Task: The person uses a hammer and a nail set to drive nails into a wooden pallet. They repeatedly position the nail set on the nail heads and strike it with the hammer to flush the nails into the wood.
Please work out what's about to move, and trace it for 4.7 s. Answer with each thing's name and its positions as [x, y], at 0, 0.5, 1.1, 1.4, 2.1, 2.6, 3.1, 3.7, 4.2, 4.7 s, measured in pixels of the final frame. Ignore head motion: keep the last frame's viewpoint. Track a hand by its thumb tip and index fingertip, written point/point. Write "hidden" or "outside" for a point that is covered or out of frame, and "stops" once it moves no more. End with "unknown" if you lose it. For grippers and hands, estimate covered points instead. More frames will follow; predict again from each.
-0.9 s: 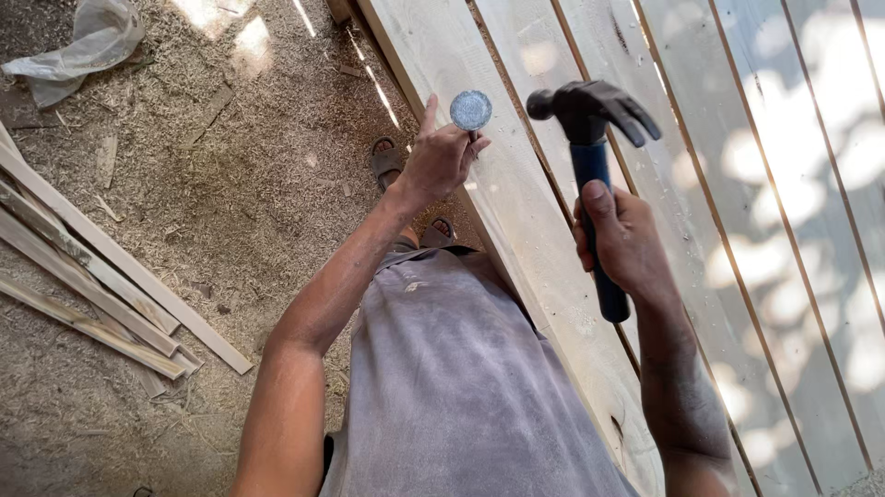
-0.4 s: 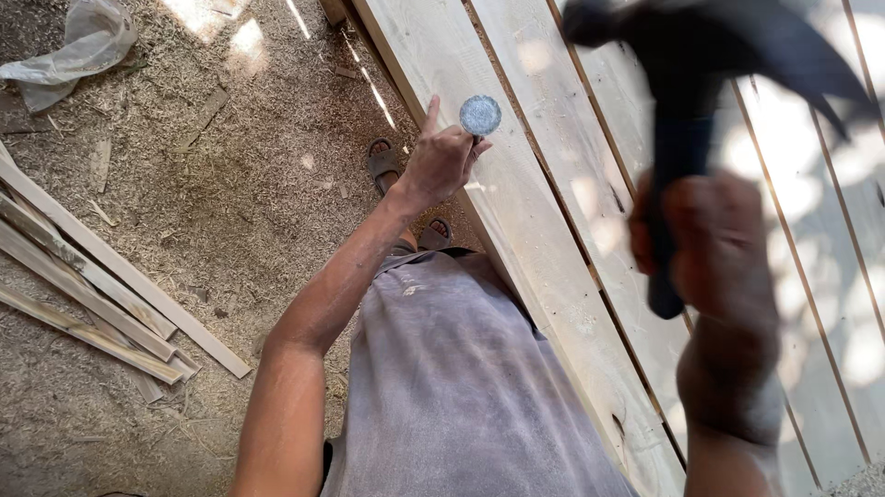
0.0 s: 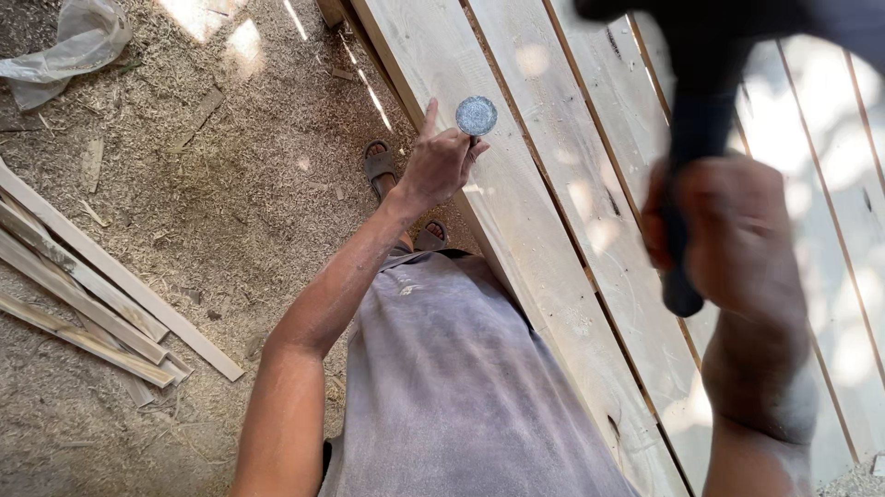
claw hammer with blue handle: [702, 117] [571, 144] [592, 126] [584, 142] [731, 108] [600, 147] [583, 199] [579, 188] [565, 183] [572, 243]
metal nail set with round head: [476, 126] [475, 127] [470, 119] [467, 121] [473, 124] [480, 124] [460, 124] [468, 128] [490, 133] [449, 127]
right hand: [712, 185]/[675, 217] [572, 156]/[587, 197] [603, 145]/[589, 194] [592, 147]/[581, 196] [779, 137]/[699, 192] [602, 152]/[585, 199] [591, 198]/[571, 239] [583, 188]/[570, 232] [566, 192]/[566, 229] [572, 233]/[558, 265]

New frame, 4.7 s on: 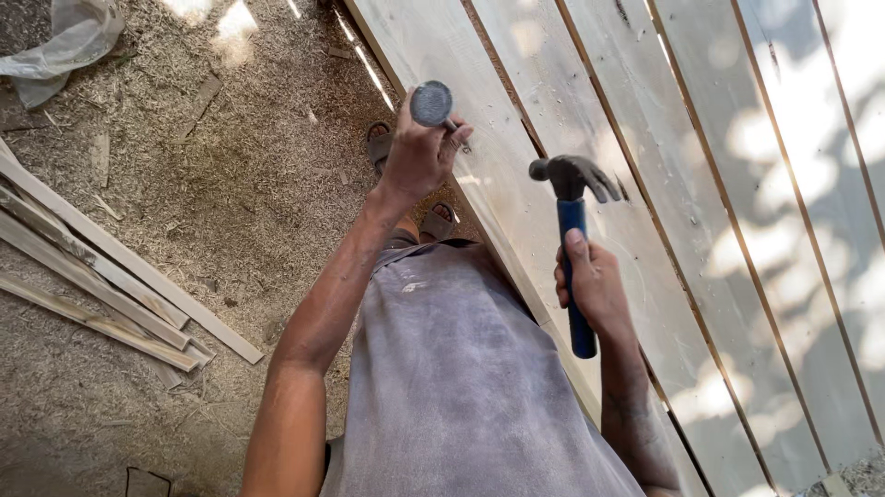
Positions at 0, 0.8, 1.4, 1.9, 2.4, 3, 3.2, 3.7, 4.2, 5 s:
claw hammer with blue handle: [574, 237] [558, 243] [554, 235] [564, 187] [553, 141] [584, 177] [586, 180] [574, 169] [545, 206] [549, 224]
metal nail set with round head: [440, 116] [457, 118] [456, 116] [462, 109] [468, 116] [454, 111] [356, 53] [308, 136] [363, 133] [456, 125]
left hand: [468, 128]/[461, 130] [476, 136]/[463, 133] [476, 134]/[466, 130] [476, 131]/[465, 132] [480, 136]/[475, 124] [472, 126]/[463, 136] [391, 48]/[409, 54] [330, 119]/[344, 119] [393, 125]/[402, 125] [474, 142]/[451, 157]
right hand: [574, 228]/[560, 261] [556, 233]/[547, 269] [550, 228]/[545, 265] [562, 189]/[556, 226] [553, 138]/[576, 194] [581, 180]/[579, 220] [588, 203]/[577, 231] [583, 175]/[571, 211] [545, 201]/[545, 236] [549, 211]/[541, 245]

